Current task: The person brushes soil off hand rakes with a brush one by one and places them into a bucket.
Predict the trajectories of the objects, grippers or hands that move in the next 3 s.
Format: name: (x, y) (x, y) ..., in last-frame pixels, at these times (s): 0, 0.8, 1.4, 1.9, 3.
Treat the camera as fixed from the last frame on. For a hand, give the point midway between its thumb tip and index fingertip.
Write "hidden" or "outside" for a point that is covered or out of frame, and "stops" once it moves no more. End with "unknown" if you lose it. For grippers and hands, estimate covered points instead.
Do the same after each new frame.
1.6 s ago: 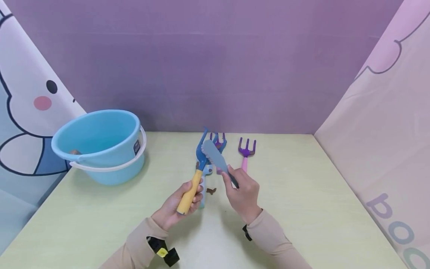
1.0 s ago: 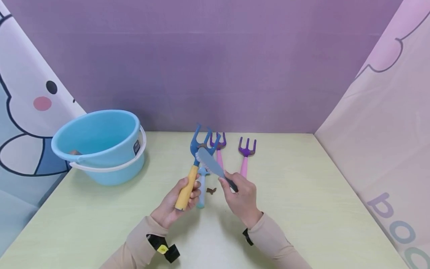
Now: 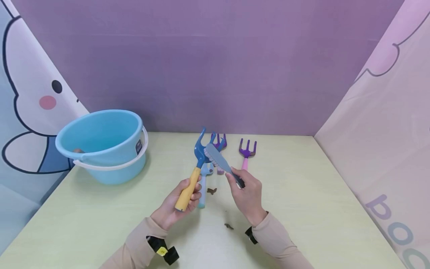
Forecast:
dark blue hand rake with yellow handle: (198, 168) (194, 166) (191, 162) (186, 158) (160, 160)
gray-blue cleaning brush: (224, 164) (227, 166) (239, 163) (246, 160) (248, 161)
left hand: (194, 179) (190, 176) (189, 172) (184, 170) (156, 173)
right hand: (227, 173) (231, 175) (241, 172) (248, 169) (250, 170)

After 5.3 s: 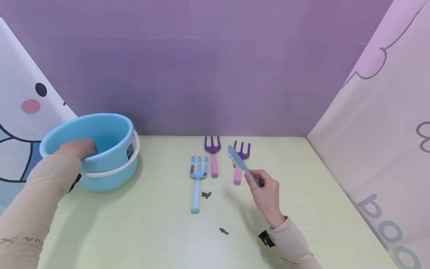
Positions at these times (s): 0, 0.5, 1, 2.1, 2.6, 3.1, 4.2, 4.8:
gray-blue cleaning brush: (243, 165) (241, 166) (240, 168) (235, 172) (233, 173) stops
right hand: (245, 175) (244, 176) (242, 177) (238, 181) (236, 182) stops

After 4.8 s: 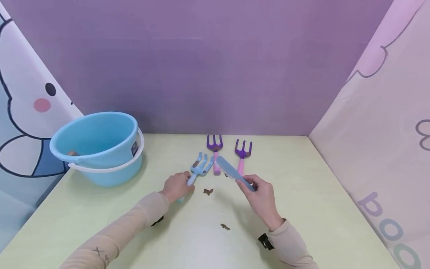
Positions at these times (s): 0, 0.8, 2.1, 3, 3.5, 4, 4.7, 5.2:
gray-blue cleaning brush: (234, 173) (234, 172) (223, 169) (220, 172) (218, 173) (223, 169) (223, 166) (215, 169)
light blue hand rake: (193, 178) (191, 172) (202, 179) stops
right hand: (238, 182) (237, 180) (228, 177) (224, 180) (223, 181) (228, 177) (227, 175) (220, 179)

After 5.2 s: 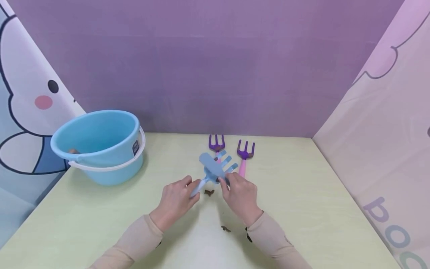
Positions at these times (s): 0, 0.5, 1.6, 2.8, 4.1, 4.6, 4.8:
gray-blue cleaning brush: (217, 170) (221, 167) (226, 166) (222, 168) (219, 172) (223, 169) (223, 169)
right hand: (222, 180) (224, 176) (230, 175) (226, 175) (224, 180) (227, 176) (228, 176)

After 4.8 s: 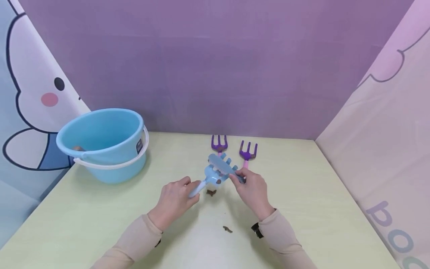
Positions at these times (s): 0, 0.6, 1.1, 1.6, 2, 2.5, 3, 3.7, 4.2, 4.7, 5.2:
gray-blue cleaning brush: (226, 169) (223, 169) (222, 169) (225, 169) (225, 169) (231, 166) (228, 179) (229, 181) (233, 181) (229, 179) (226, 181)
light blue hand rake: (203, 184) (202, 183) (202, 184) (203, 184) (201, 185) (197, 181) stops
left hand: (197, 189) (196, 187) (197, 188) (197, 189) (195, 190) (191, 187) stops
right hand: (231, 177) (229, 178) (228, 177) (229, 177) (229, 177) (235, 174) (235, 186) (235, 188) (240, 189) (235, 188) (232, 190)

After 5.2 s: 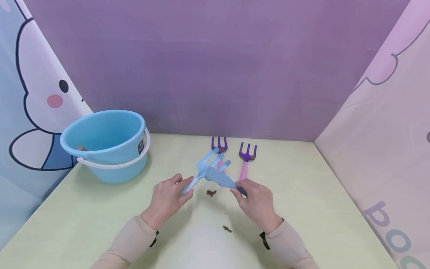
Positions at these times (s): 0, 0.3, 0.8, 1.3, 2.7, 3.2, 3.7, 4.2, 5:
gray-blue cleaning brush: (226, 181) (230, 182) (233, 179) (236, 177) (246, 173) (245, 172) (244, 172) (232, 159) (216, 163)
light blue hand rake: (196, 179) (196, 179) (195, 179) (194, 179) (185, 162) (188, 163) (190, 171) (196, 174) (202, 177)
left hand: (191, 185) (190, 185) (188, 184) (189, 185) (182, 169) (186, 171) (189, 176) (195, 180) (202, 185)
right hand: (232, 189) (236, 190) (239, 188) (242, 185) (250, 182) (248, 181) (245, 179) (235, 168) (222, 170)

